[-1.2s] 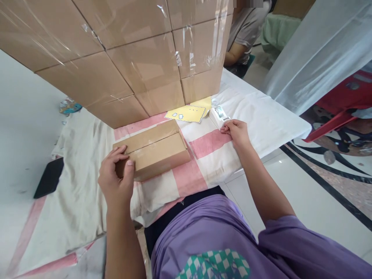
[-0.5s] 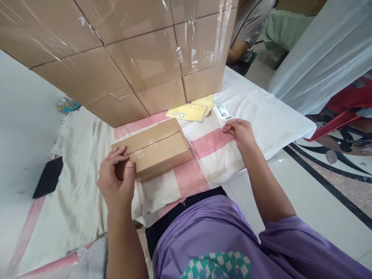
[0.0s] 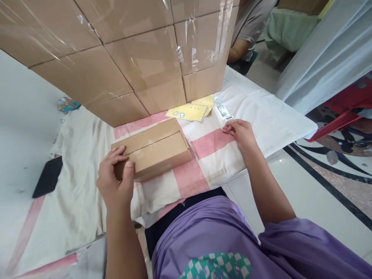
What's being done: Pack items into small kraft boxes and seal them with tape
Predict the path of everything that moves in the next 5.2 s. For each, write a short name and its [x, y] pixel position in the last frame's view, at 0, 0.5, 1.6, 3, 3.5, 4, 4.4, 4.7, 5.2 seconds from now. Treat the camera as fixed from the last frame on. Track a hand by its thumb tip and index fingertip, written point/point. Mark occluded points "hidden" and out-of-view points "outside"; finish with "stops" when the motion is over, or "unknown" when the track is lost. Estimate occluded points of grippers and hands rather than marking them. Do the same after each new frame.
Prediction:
small kraft box: [152, 150] [152, 149] [152, 151] [156, 149] [159, 158] [166, 167] [164, 166] [163, 167] [166, 164]
strip of clear tape: hidden hidden hidden [227, 127] [183, 138] [173, 142] [168, 143] [166, 143] [170, 143]
left hand: [131, 162]/[128, 157] [131, 162]/[128, 157] [131, 162]/[128, 158] [140, 164]/[137, 155] [156, 173]/[151, 161] [191, 191]/[167, 170] [187, 190]/[165, 171] stops
right hand: [228, 124]/[229, 126] [227, 123]/[230, 126] [231, 120]/[229, 122] [224, 124]/[225, 128] [187, 137]/[189, 145] [176, 141]/[182, 147] [170, 141]/[176, 140] [162, 144]/[171, 142] [168, 142]/[176, 140]

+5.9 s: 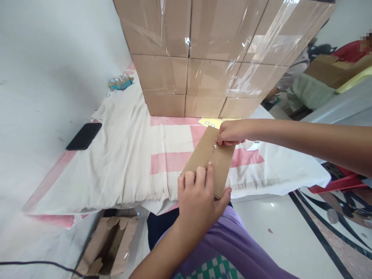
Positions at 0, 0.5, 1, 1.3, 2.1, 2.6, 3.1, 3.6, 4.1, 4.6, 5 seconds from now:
small kraft box: [209, 160] [209, 160] [208, 159] [210, 160] [206, 145] [204, 148] [200, 152] [207, 161] [207, 162] stops
left hand: [226, 185]/[211, 164] [225, 185]/[211, 164] [222, 184]/[209, 163] [226, 185]/[211, 164] [191, 161]/[204, 144] [204, 149]/[205, 154] [211, 162]/[209, 155] [222, 198]/[218, 159] [223, 199]/[215, 160] [221, 193]/[215, 158] [219, 191]/[217, 161]
right hand: [213, 147]/[225, 143] [212, 146]/[225, 143] [218, 139]/[232, 140] [217, 142]/[230, 142] [223, 138]/[232, 145] [223, 142]/[234, 148] [218, 141]/[229, 148] [219, 144]/[227, 147] [217, 146]/[227, 151] [218, 146]/[225, 150] [215, 145]/[231, 148]

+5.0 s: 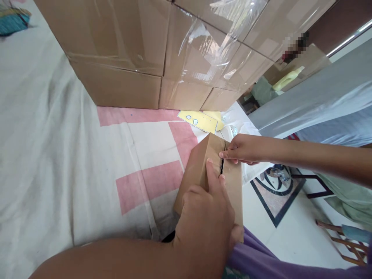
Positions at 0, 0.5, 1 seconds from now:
small kraft box: [209, 184] [212, 184] [219, 184]
right hand: [216, 159]/[237, 162] [223, 159]/[248, 163] [241, 163]/[216, 138]

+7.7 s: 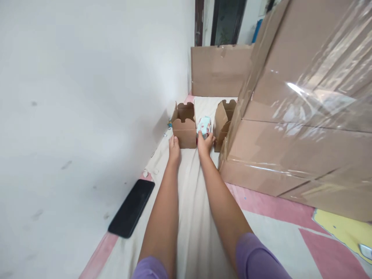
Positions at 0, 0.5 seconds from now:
left hand: [176, 134]/[175, 131] [169, 136]/[172, 130]

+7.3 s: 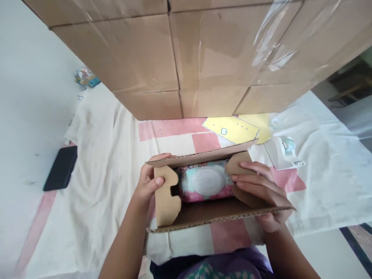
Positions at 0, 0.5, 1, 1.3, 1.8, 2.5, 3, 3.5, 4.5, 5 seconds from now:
small kraft box: [212, 190] [212, 189] [210, 188] [211, 187] [211, 187] [212, 188] [207, 188] [205, 188] [207, 190] [207, 196]
left hand: [161, 179]/[168, 160] [153, 196]/[172, 177] [168, 186]/[176, 179] [182, 195]/[194, 187] [211, 216]/[211, 188] [211, 215]/[210, 188] [200, 212]/[207, 188] [201, 212]/[208, 189] [203, 213]/[208, 192] [205, 220]/[208, 197]
right hand: [243, 203]/[236, 177] [251, 193]/[269, 161] [248, 191]/[258, 160] [247, 189]/[253, 161] [247, 189]/[249, 168] [246, 194]/[248, 173] [286, 175]/[282, 167] [292, 164]/[291, 156] [299, 150]/[294, 159] [287, 156]/[303, 157]

